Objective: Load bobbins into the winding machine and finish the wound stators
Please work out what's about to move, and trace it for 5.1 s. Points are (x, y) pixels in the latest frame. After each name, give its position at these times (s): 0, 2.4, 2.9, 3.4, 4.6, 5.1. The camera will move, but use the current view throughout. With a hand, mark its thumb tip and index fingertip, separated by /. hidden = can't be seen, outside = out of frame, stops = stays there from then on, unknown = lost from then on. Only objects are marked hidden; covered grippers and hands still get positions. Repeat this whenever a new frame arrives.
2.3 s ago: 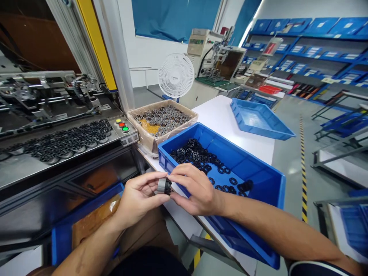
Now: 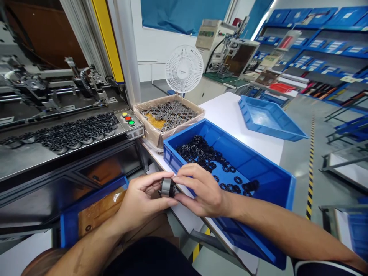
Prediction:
grey metal stator core: (166, 187) outside outside outside hidden hidden
left hand: (177, 203)/(175, 175) (7, 147)/(1, 141) (134, 113)/(133, 107) (159, 110)/(155, 106) (174, 212)/(173, 181) (171, 208)/(169, 178)
right hand: (177, 194)/(173, 182) (199, 162)/(196, 160) (202, 168)/(196, 163) (204, 164)/(201, 167) (172, 200)/(170, 188) (170, 203)/(170, 185)

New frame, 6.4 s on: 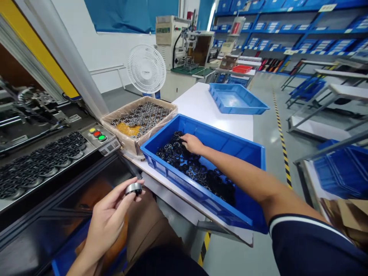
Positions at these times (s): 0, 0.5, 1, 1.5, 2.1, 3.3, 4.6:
grey metal stator core: (134, 189) (120, 191) (141, 198) (135, 199) (137, 203) outside hidden
black plastic bobbin: (135, 193) (115, 195) hidden hidden hidden hidden hidden
black plastic bobbin: hidden hidden (149, 197) (140, 197) (143, 203) hidden hidden
left hand: (135, 195)/(137, 179) (130, 198)/(126, 178) (152, 210)/(144, 182) (149, 209)/(143, 184) (150, 216)/(148, 185) outside (121, 114)/(116, 111)
right hand: (178, 143)/(177, 139) (177, 142)/(176, 141) (149, 203)/(150, 203) (149, 200)/(140, 194) (151, 204)/(137, 202) (164, 155)/(163, 149) (181, 163)/(180, 165)

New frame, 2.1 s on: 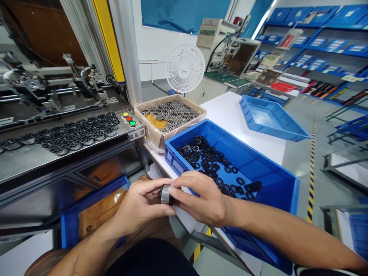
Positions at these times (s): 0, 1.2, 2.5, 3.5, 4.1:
grey metal stator core: (165, 195) (33, 146) hidden hidden hidden
grey metal stator core: hidden hidden hidden (163, 188) (172, 192)
left hand: (175, 212)/(176, 181) (34, 152)/(37, 145) (155, 105)/(150, 102) (169, 204)/(169, 177) (180, 210)/(178, 179)
right hand: (178, 200)/(169, 194) (189, 156)/(189, 150) (199, 169)/(197, 171) (186, 189)/(176, 180) (184, 200)/(178, 186)

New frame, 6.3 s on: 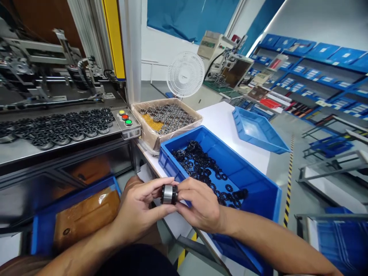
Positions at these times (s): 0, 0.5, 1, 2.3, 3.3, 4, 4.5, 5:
grey metal stator core: (168, 194) (164, 195) (166, 197) outside hidden hidden hidden hidden
grey metal stator core: hidden hidden hidden hidden hidden (153, 142) (157, 194) (162, 196)
black plastic bobbin: hidden hidden hidden hidden hidden (187, 156) (171, 196) (170, 197)
left hand: (174, 208)/(175, 180) (172, 209)/(174, 180) (174, 212)/(177, 183) outside (150, 112)/(147, 108) (151, 141)/(148, 133) (164, 216)/(164, 183) (169, 213)/(169, 183)
right hand: (174, 200)/(174, 201) (176, 200)/(173, 190) (175, 208)/(175, 193) (179, 169)/(178, 157) (186, 173)/(181, 170) (184, 161)/(189, 159) (174, 205)/(171, 203) (173, 203)/(174, 188)

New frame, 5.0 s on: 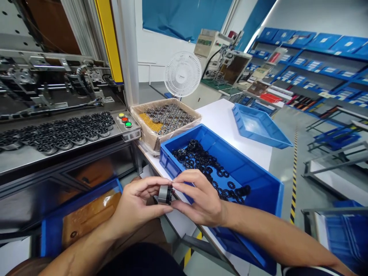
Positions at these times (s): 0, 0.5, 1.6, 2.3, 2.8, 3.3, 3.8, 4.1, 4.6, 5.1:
grey metal stator core: (163, 194) (163, 195) (155, 185) (165, 199) (162, 197) (162, 197) (163, 200) (169, 200) (162, 200) (9, 150)
black plastic bobbin: (170, 195) (168, 197) (149, 186) hidden hidden hidden hidden hidden hidden hidden
left hand: (170, 210)/(169, 182) (172, 214)/(171, 182) (161, 196)/(163, 175) (173, 220)/(173, 187) (171, 216)/(171, 184) (172, 216)/(172, 184) (173, 219)/(173, 185) (169, 213)/(174, 180) (160, 211)/(170, 186) (21, 152)/(18, 146)
right hand: (174, 201)/(173, 186) (179, 200)/(171, 192) (194, 159)/(194, 160) (177, 197)/(170, 192) (176, 199)/(169, 193) (174, 205)/(172, 190) (172, 211)/(171, 195) (172, 205)/(170, 172) (171, 204)/(167, 184) (178, 181)/(175, 169)

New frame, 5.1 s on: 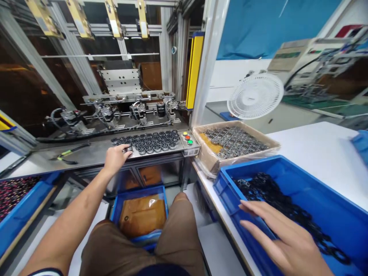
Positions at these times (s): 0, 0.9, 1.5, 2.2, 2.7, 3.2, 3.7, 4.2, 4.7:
grey metal stator core: hidden hidden hidden (205, 192) (231, 229) (237, 231) (233, 232) (210, 209) (212, 212)
black plastic bobbin: hidden hidden hidden hidden (247, 240) (247, 237) (239, 239) (207, 211) (208, 210)
left hand: (130, 151)/(129, 147) (226, 155)/(222, 151) (230, 157)/(226, 152) (213, 205)/(210, 180) (237, 255)/(240, 219) (247, 261)/(246, 221) (240, 253)/(245, 221) (215, 219)/(219, 204) (216, 226)/(224, 202)
right hand: (247, 223)/(243, 205) (250, 218)/(247, 218) (249, 218)/(248, 224) (257, 197)/(250, 192) (255, 240)/(250, 231) (253, 251)/(252, 233) (243, 255)/(242, 237) (258, 200)/(259, 195) (258, 195)/(256, 183)

